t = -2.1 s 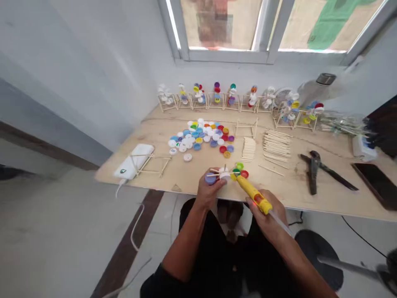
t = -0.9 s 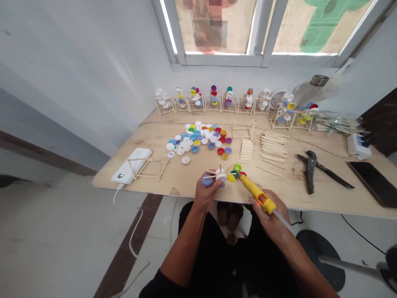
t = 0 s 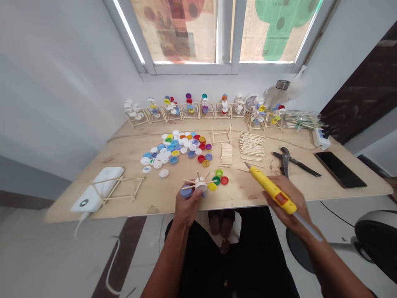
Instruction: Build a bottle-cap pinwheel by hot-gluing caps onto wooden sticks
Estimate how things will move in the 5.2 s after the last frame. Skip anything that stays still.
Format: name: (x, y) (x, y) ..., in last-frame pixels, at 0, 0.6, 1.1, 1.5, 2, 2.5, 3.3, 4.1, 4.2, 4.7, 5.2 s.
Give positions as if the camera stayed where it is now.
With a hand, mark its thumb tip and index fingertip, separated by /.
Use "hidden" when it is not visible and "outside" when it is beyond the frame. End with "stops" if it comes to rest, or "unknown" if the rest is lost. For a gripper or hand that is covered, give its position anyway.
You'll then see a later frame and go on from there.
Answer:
yellow hot glue gun: (273, 190) (297, 174) (297, 175) (296, 176) stops
red bottle cap: (224, 180) (224, 180) (224, 180) (224, 180) (224, 179) (229, 179) (219, 180) (215, 182) stops
right hand: (266, 195)/(265, 185) (299, 179)/(296, 171) (301, 184)/(294, 172) (288, 180)/(284, 167) (223, 184)/(225, 176) (227, 183)/(229, 177) (219, 185)/(215, 177) (216, 189)/(212, 181) (216, 189)/(212, 181) (217, 190)/(213, 183) (217, 187)/(213, 184)

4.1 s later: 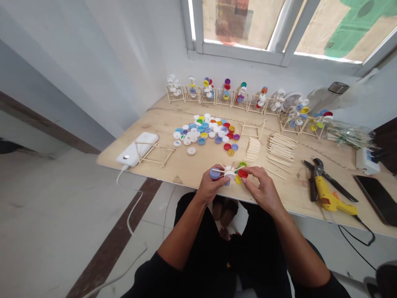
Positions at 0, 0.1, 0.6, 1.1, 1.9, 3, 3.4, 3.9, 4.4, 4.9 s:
bottle-cap pinwheel with white hub: (230, 172) (230, 172) (229, 173) (229, 172) (230, 172) (230, 173) (238, 180) (239, 179) (238, 177) (224, 169)
red bottle cap: (243, 173) (243, 173) (243, 173) (242, 174) (242, 174) (243, 175) (247, 187) (246, 189) (244, 186) (232, 177)
left hand: (230, 179)/(225, 172) (230, 179)/(225, 173) (230, 179)/(224, 173) (229, 177)/(224, 171) (230, 177)/(225, 170) (231, 178)/(226, 170) (238, 187)/(235, 176) (238, 184)/(238, 170) (237, 182)/(236, 173) (224, 172)/(221, 165)
right hand: (243, 180)/(240, 172) (243, 180)/(240, 171) (244, 181)/(242, 174) (244, 178)/(240, 175) (243, 177)/(240, 175) (253, 182)/(251, 174) (249, 184)/(246, 180) (247, 181)/(244, 183) (246, 180)/(242, 183) (252, 177)/(250, 174)

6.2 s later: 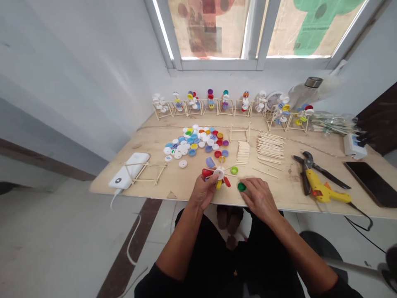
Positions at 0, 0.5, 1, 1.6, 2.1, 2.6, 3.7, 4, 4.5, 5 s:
yellow hot glue gun: (319, 188) (319, 188) (319, 188) (321, 189) (318, 186) (321, 194) (256, 196) stops
dark green bottle cap: (241, 186) (244, 186) (250, 181) (245, 181) stops
left hand: (219, 176)/(216, 170) (221, 182)/(219, 174) (219, 184)/(218, 175) (219, 184)/(217, 175) (218, 184)/(217, 175) (220, 183)/(218, 175) stops
right hand: (244, 193)/(240, 183) (244, 190)/(243, 184) (250, 188)/(248, 178) (334, 193)/(331, 179) (327, 199)/(321, 186) (310, 205)/(311, 196) (247, 201)/(253, 207) (246, 201)/(255, 209) stops

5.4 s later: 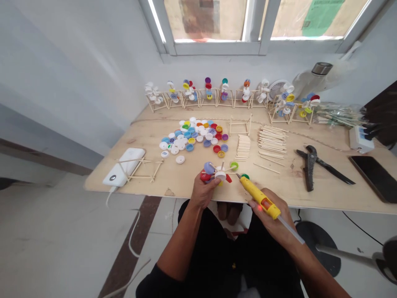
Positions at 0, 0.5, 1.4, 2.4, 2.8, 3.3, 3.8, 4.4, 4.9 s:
yellow hot glue gun: (261, 198) (271, 197) (322, 179) (324, 184) stops
right hand: (253, 202)/(258, 208) (260, 202)/(262, 204) (326, 185)/(320, 177) (246, 183)/(244, 176) (248, 179)/(246, 169) (242, 181)/(240, 171) (241, 179)/(239, 169) (238, 179)/(235, 170) (240, 179)/(237, 174)

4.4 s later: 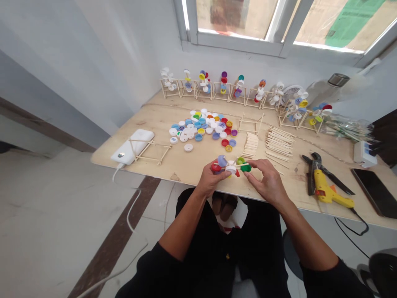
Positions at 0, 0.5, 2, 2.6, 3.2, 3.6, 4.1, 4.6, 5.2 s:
bottle-cap pinwheel with white hub: (231, 167) (232, 168) (230, 167) (232, 168) (234, 172) (237, 175) (237, 170) (226, 166) (226, 165)
red bottle cap: (238, 173) (237, 175) (236, 175) (237, 177) (239, 181) (239, 185) (235, 179) (224, 177) (225, 176)
dark green bottle cap: (246, 168) (247, 169) (245, 169) (246, 171) (247, 176) (247, 178) (247, 180) (237, 176) (237, 174)
left hand: (232, 174)/(228, 164) (232, 174)/(229, 165) (230, 171)/(229, 165) (231, 172)/(230, 166) (235, 178)/(234, 169) (238, 181)/(236, 173) (234, 175)/(234, 165) (226, 167)/(224, 163) (226, 165)/(224, 162)
right hand: (246, 173)/(244, 164) (248, 173)/(245, 168) (246, 172)/(244, 172) (247, 176)/(245, 172) (248, 173)/(245, 172) (243, 175)/(243, 177) (244, 171)/(243, 174) (252, 168)/(249, 167) (244, 171)/(243, 164)

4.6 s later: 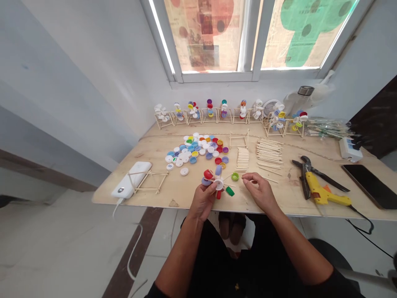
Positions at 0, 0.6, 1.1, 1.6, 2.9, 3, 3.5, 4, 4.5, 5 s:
yellow hot glue gun: (319, 191) (319, 191) (319, 191) (319, 191) (309, 189) (288, 190) (256, 191) (251, 188) stops
bottle-cap pinwheel with white hub: (218, 184) (219, 182) (227, 184) (225, 186) (221, 185) (221, 185) (220, 183) (219, 178) stops
red bottle cap: (218, 195) (219, 193) (225, 197) (224, 196) (221, 193) (221, 192) (221, 190) (219, 185) hidden hidden
dark green bottle cap: (230, 191) (230, 190) (237, 197) (235, 194) (231, 188) (231, 187) (230, 182) (228, 177) stops
lime green bottle cap: (235, 176) (237, 181) (237, 185) (238, 182) (234, 182) stops
left hand: (218, 184)/(217, 181) (218, 183)/(217, 180) (227, 188)/(227, 182) (226, 187)/(225, 182) (222, 188)/(219, 183) (222, 189)/(219, 182) (222, 185)/(218, 181) (221, 180)/(217, 176) (222, 182)/(217, 176) (222, 183)/(218, 175)
right hand: (244, 181)/(241, 180) (239, 185)/(236, 178) (230, 189)/(229, 187) (243, 189)/(241, 182) (300, 194)/(297, 189) (279, 197)/(277, 192) (250, 198)/(251, 199) (246, 193)/(251, 199) stops

